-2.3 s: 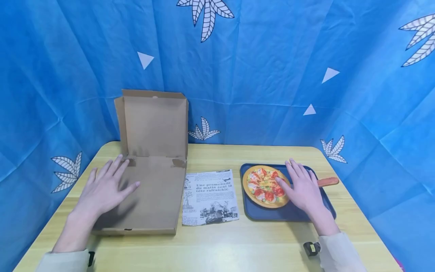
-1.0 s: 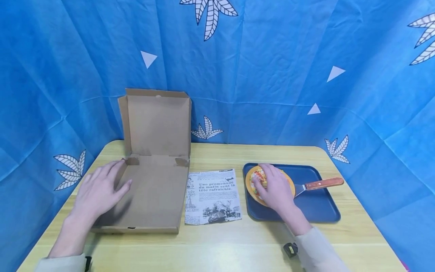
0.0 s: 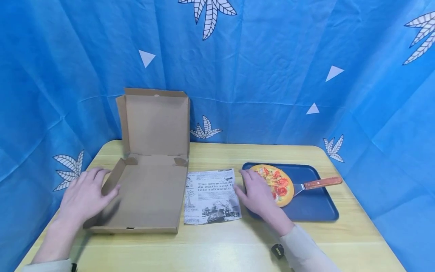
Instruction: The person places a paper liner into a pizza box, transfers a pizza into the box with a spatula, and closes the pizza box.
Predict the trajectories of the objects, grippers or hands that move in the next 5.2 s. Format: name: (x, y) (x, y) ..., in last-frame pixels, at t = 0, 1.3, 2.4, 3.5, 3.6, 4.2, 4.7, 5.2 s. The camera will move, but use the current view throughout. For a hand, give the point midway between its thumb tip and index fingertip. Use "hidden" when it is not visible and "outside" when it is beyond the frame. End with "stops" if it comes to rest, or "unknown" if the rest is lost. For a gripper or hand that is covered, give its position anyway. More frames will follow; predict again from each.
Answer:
left hand: (110, 179) (101, 191) (102, 193) (101, 193) stops
right hand: (235, 178) (230, 188) (228, 193) (230, 189) stops

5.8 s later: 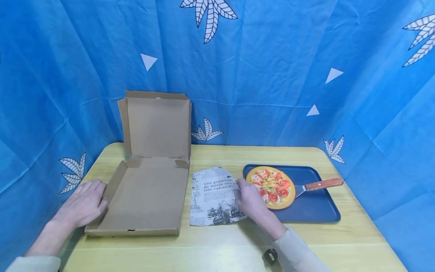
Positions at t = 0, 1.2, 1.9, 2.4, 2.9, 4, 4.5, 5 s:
newsprint-patterned paper liner: (216, 196) (218, 192) (218, 190) (219, 187) (220, 185) (220, 180) (219, 179) (217, 178)
right hand: (233, 188) (235, 184) (236, 181) (237, 179) (238, 177) (239, 173) (238, 172) (237, 170)

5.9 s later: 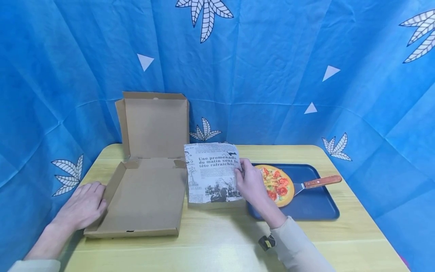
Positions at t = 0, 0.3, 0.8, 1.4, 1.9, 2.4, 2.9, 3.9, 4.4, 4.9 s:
newsprint-patterned paper liner: (213, 173) (211, 172) (206, 168) (194, 165) (182, 167) (174, 169) (167, 173) (157, 184) (154, 187) (151, 189)
right hand: (233, 166) (232, 165) (227, 160) (216, 157) (205, 158) (198, 160) (190, 162) (177, 170) (173, 172) (170, 174)

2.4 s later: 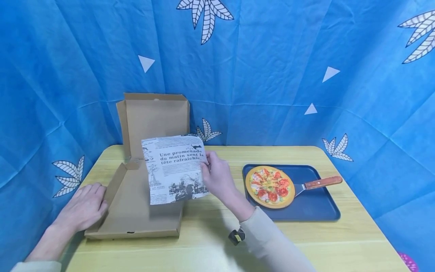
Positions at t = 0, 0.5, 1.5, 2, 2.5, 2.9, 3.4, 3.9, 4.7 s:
newsprint-patterned paper liner: (175, 169) (167, 174) (158, 185) (155, 187) (151, 189) (149, 190) (147, 185) (145, 185) (143, 189)
right hand: (198, 161) (191, 163) (178, 171) (174, 173) (171, 174) (168, 176) (168, 177) (166, 178) (161, 187)

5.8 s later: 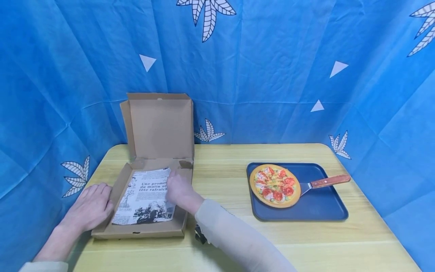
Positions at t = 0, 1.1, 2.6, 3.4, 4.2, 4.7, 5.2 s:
right hand: (169, 184) (160, 195) (160, 184) (166, 178) (179, 173) (186, 171) (197, 169)

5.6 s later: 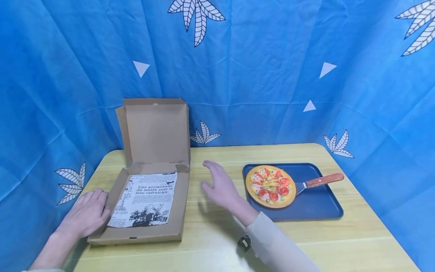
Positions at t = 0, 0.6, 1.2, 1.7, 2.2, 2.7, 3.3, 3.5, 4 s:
left hand: (103, 203) (103, 203) (102, 203) (103, 202) (102, 201) (103, 199) (108, 194) (111, 194) (123, 191)
right hand: (200, 172) (213, 171) (225, 167) (234, 165) (243, 165) (251, 164) (256, 164) (258, 164) (262, 164)

